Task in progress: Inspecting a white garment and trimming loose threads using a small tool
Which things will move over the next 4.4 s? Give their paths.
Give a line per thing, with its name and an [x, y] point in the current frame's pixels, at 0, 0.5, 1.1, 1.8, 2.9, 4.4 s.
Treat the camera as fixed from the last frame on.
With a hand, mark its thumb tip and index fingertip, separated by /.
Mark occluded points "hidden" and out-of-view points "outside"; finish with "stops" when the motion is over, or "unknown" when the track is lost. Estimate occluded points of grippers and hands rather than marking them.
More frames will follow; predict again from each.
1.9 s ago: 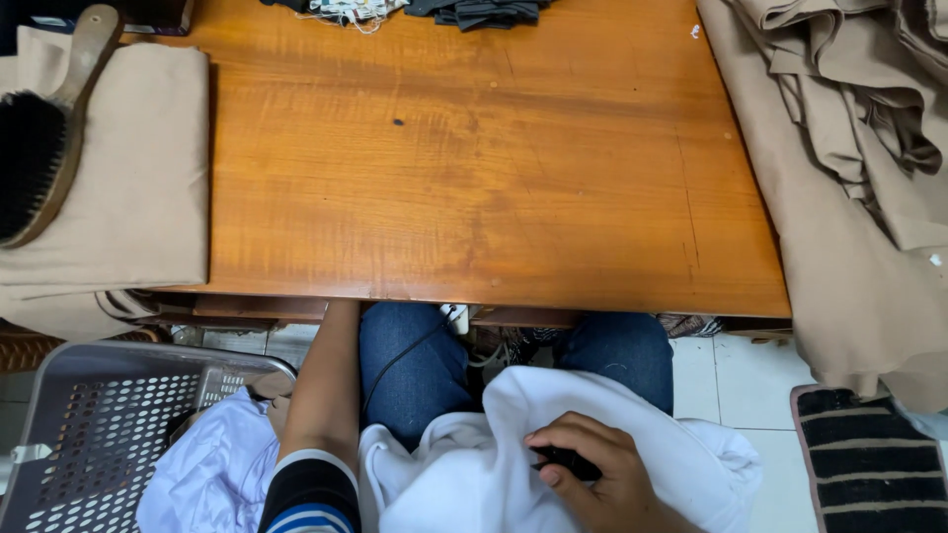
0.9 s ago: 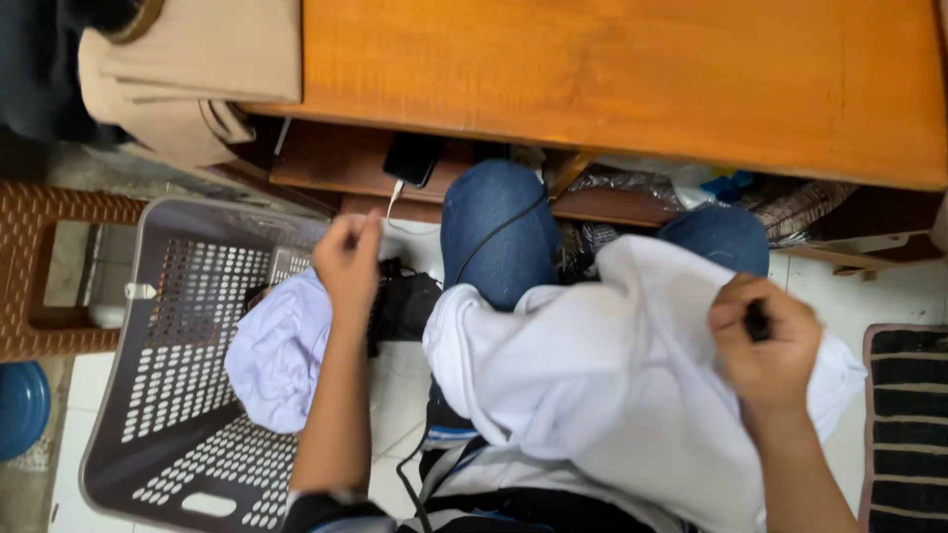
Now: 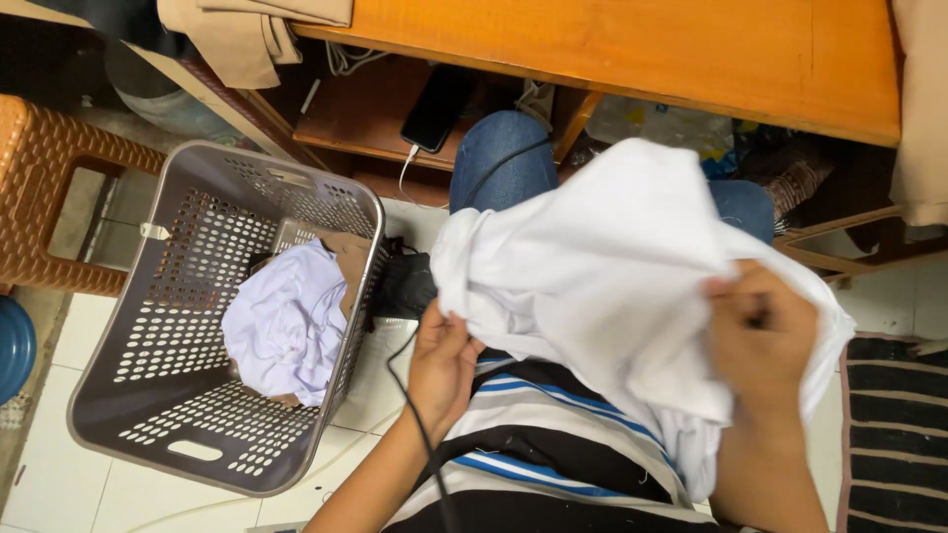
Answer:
white garment: [622, 289] [628, 304] [640, 298] [649, 321] [666, 317] [681, 316]
small black thread snips: [758, 315] [897, 334] [708, 365] [829, 404] [724, 439] [640, 411]
left hand: [463, 316]/[462, 298] [464, 350]/[475, 288] [486, 360]/[507, 323] [536, 445]/[548, 352] [579, 434]/[569, 344] [577, 418]/[577, 343]
right hand: [715, 279]/[737, 316] [857, 267]/[877, 331] [670, 338]/[684, 355] [754, 345]/[799, 410] [647, 423]/[713, 458] [628, 423]/[651, 409]

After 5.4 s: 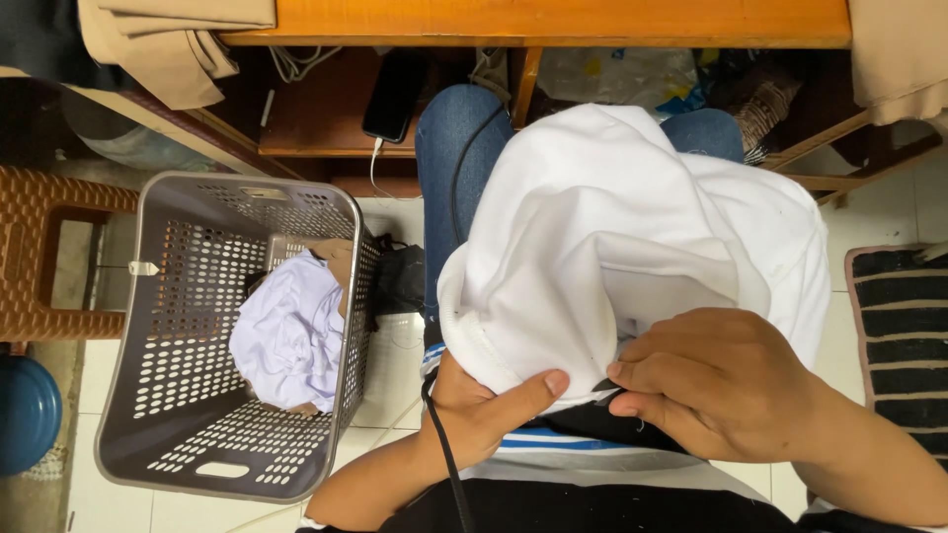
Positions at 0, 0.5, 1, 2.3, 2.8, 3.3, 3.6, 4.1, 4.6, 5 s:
left hand: [559, 378]/[554, 335] [570, 381]/[565, 342] [572, 378]/[567, 344] [571, 375]/[565, 350] [578, 382]/[571, 336] [583, 384]/[576, 342] [584, 385]/[574, 342] [583, 383]/[571, 348] [585, 382]/[569, 349] [583, 378]/[567, 340]

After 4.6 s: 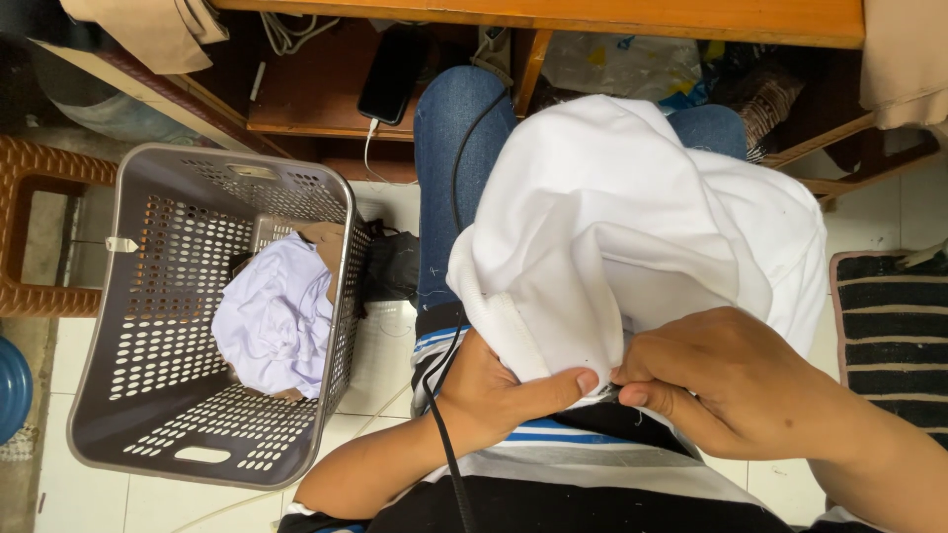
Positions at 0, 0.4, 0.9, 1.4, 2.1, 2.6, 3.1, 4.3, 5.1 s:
white garment: [627, 234] [627, 234] [626, 234] [627, 234] [628, 233] [627, 236] [627, 239] [645, 261] [654, 255]
small black thread snips: [618, 389] [617, 387] [612, 388] [612, 387] [608, 387] [607, 388] [674, 354] [723, 383] [669, 366]
left hand: [590, 377]/[574, 343] [588, 372]/[572, 333] [590, 372]/[569, 343] [588, 372]/[573, 336] [589, 370]/[568, 341] [590, 370]/[572, 341] [579, 354]/[568, 309] [561, 342]/[563, 304] [568, 342]/[550, 288]
right hand: [626, 390]/[640, 396] [626, 390]/[635, 394] [620, 389]/[638, 397] [619, 388]/[639, 396] [617, 388]/[638, 398] [617, 387]/[632, 394] [623, 414]/[616, 327] [645, 386]/[651, 340] [643, 367]/[653, 346]

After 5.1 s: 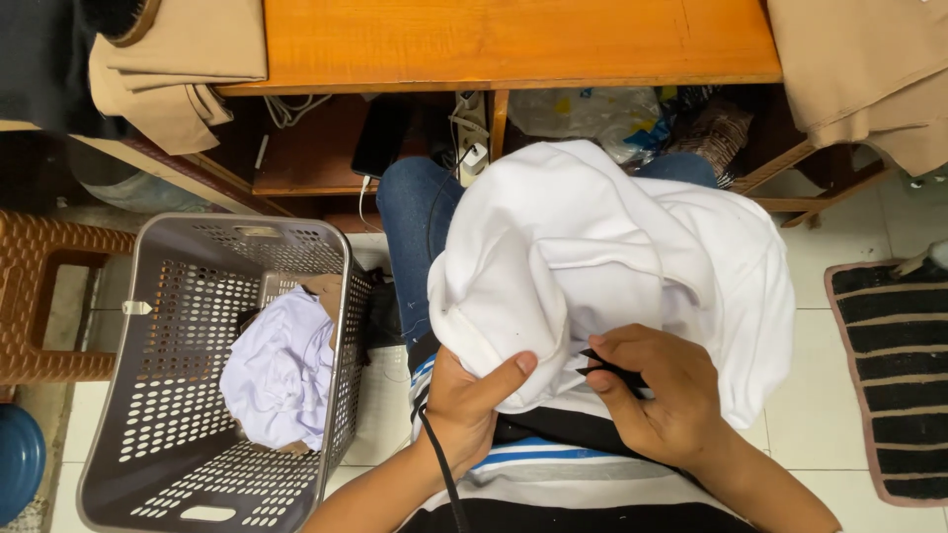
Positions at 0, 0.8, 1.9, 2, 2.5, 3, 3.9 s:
small black thread snips: [619, 372] [592, 364] [586, 352] [581, 350] [567, 350] stops
left hand: [531, 357]/[514, 311] [545, 370]/[524, 328] [534, 341]/[541, 310] stops
right hand: [596, 374]/[605, 354] [578, 363]/[587, 363] [584, 372]/[573, 343] [578, 370]/[569, 341] [567, 364]/[557, 342] stops

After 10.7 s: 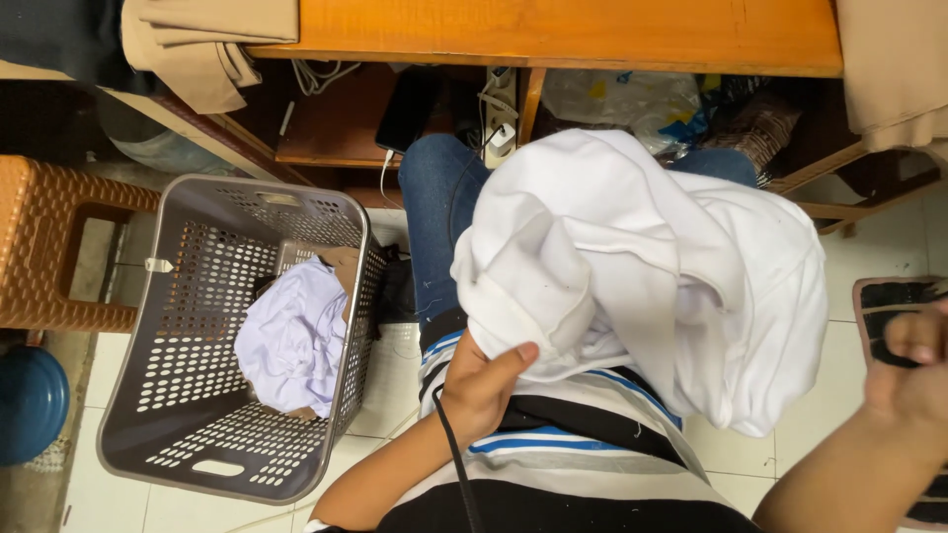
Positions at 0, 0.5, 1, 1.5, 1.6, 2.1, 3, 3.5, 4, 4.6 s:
white garment: [634, 274] [654, 261] [667, 269] [660, 270] [661, 271] [662, 269] [659, 270] [662, 268] [656, 265] [654, 263]
small black thread snips: hidden [749, 393] [706, 380] [652, 373] [655, 371] [652, 364] [656, 360] [640, 348] [695, 356] [670, 348]
left hand: [535, 351]/[525, 298] [587, 371]/[575, 355] [593, 384]/[586, 371] [585, 377]/[525, 396] [586, 378]/[522, 396] [593, 385]/[584, 378] [592, 378]/[542, 397] [598, 376]/[603, 351] [559, 358]/[516, 392] [562, 355]/[563, 341]
right hand: [932, 327]/[935, 333] [678, 365]/[691, 359] [648, 396]/[663, 352] [634, 368]/[651, 355] [631, 365]/[651, 353] [633, 356]/[654, 350] [633, 357]/[660, 348] [627, 350]/[653, 346] [671, 357]/[693, 338] [635, 325]/[632, 344]

